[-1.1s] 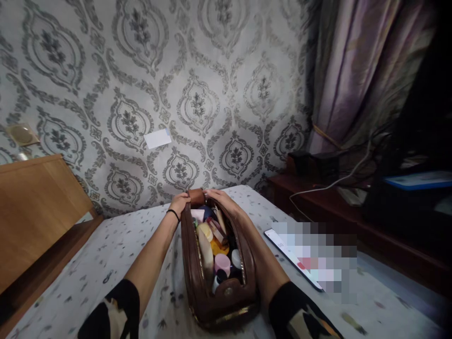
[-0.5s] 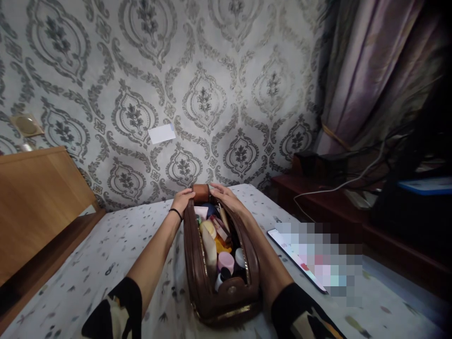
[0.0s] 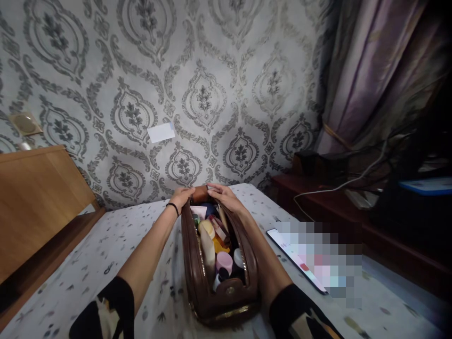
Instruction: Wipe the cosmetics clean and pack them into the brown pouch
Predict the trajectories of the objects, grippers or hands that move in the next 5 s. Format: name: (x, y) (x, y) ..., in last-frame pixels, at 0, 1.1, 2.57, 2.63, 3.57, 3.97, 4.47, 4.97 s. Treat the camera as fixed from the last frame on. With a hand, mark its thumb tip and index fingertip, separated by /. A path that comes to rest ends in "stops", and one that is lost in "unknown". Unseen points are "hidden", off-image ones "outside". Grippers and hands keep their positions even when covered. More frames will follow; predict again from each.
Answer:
brown leather pouch: (219, 254) (219, 255) (218, 257) (218, 258) (218, 256) (218, 258) (218, 262) (218, 265)
left hand: (194, 186)/(194, 191) (198, 191)/(194, 191) (202, 193)/(199, 184) (202, 193)/(199, 184) unknown
right hand: (207, 192)/(205, 185) (206, 193)/(206, 189) (208, 193)/(210, 187) (208, 193)/(210, 188) (209, 199)/(211, 198) (210, 208)/(211, 203) (214, 212)/(211, 207) (216, 220)/(212, 212)

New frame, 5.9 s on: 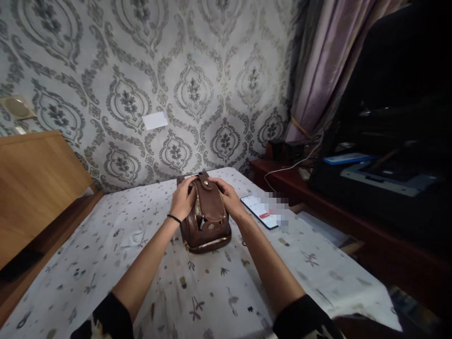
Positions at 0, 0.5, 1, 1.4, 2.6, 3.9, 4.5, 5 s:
left hand: (196, 185)/(199, 178) (196, 186)/(197, 177) (205, 216)/(202, 205) (199, 214)/(203, 204) (188, 194)/(190, 188) (187, 175)/(189, 177) (192, 175)/(186, 178) (189, 173)/(186, 171)
right hand: (209, 188)/(206, 180) (210, 187)/(206, 180) (211, 188)/(207, 181) (210, 189)/(206, 181) (215, 191)/(209, 184) (193, 174)/(191, 172) (195, 177)/(191, 174) (197, 175)/(191, 173)

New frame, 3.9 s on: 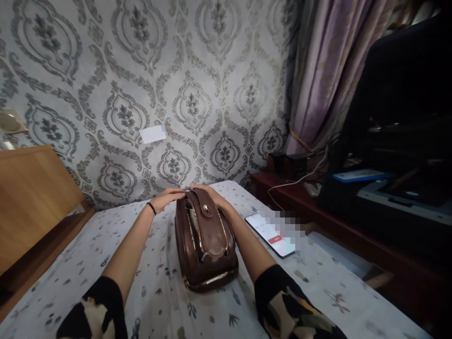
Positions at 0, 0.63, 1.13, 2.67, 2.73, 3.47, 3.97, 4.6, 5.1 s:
left hand: (185, 193)/(188, 194) (190, 192)/(185, 195) (187, 189)/(184, 186) (198, 186)/(197, 183) (198, 186)/(197, 183) (190, 185)/(190, 186) (186, 191)/(185, 192) (185, 184)/(184, 184) (197, 183)/(195, 182)
right hand: (191, 192)/(189, 190) (195, 195)/(189, 192) (196, 193)/(190, 190) (197, 193)/(189, 192) (197, 194)/(189, 192) (199, 193)/(192, 190) stops

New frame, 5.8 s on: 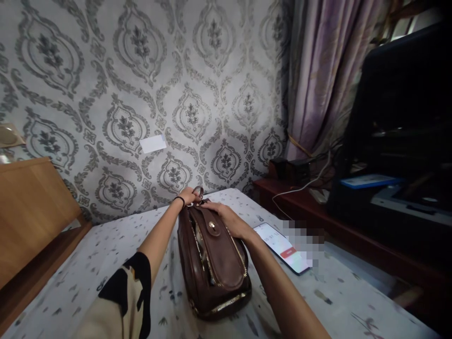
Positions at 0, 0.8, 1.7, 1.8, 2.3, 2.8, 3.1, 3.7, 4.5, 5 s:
left hand: (203, 195)/(201, 194) (200, 195)/(196, 200) (187, 199)/(186, 197) (186, 198)/(186, 195) (197, 191)/(196, 193) (201, 193)/(199, 192) (201, 194)/(199, 199) (196, 199)/(191, 203) (188, 203)/(189, 204) (207, 200)/(201, 201)
right hand: (206, 217)/(195, 210) (208, 220)/(196, 202) (205, 218)/(196, 205) (205, 218)/(196, 205) (208, 216)/(195, 208) (212, 227)/(201, 211) (213, 232)/(205, 212) (218, 233)/(209, 214) (222, 235)/(215, 221) (222, 237)/(215, 221)

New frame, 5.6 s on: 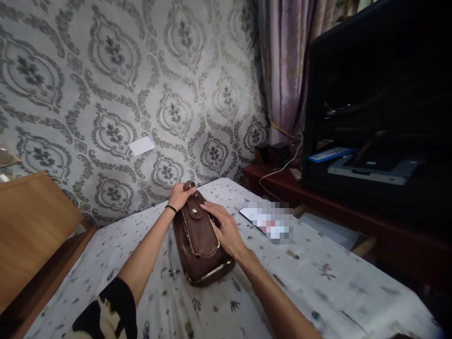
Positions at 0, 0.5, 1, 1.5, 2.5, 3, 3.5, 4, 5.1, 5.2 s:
left hand: (196, 188)/(193, 195) (189, 193)/(188, 191) (178, 198)/(175, 204) (180, 203)/(175, 210) (198, 192)/(193, 198) (195, 195)/(196, 194) (188, 234)/(198, 215) (189, 202)/(188, 210) (185, 201)/(179, 212) (186, 205)/(186, 212)
right hand: (206, 218)/(198, 206) (205, 219)/(197, 207) (205, 219)/(197, 207) (205, 219)/(197, 207) (206, 219)/(197, 208) (205, 225)/(204, 203) (210, 230)/(211, 208) (200, 219)/(197, 216) (205, 215)/(199, 211) (207, 218)/(201, 212)

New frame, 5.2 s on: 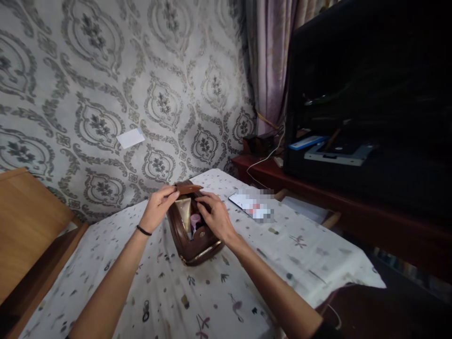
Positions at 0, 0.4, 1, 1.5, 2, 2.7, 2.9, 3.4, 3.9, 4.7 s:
left hand: (179, 192)/(179, 199) (179, 216)/(189, 202) (172, 190)/(167, 198) (174, 191)/(174, 200) (173, 193)/(171, 202) (176, 194)/(173, 201) (185, 189)/(182, 188) (193, 183)/(191, 187) (192, 187)/(189, 189) (177, 199)/(170, 206)
right hand: (199, 204)/(193, 200) (201, 210)/(198, 197) (202, 212)/(196, 206) (204, 210)/(197, 205) (203, 210)/(197, 206) (203, 210)/(197, 207) (203, 210)/(197, 206) (202, 211)/(198, 200) (200, 214)/(198, 199) (200, 214)/(196, 205)

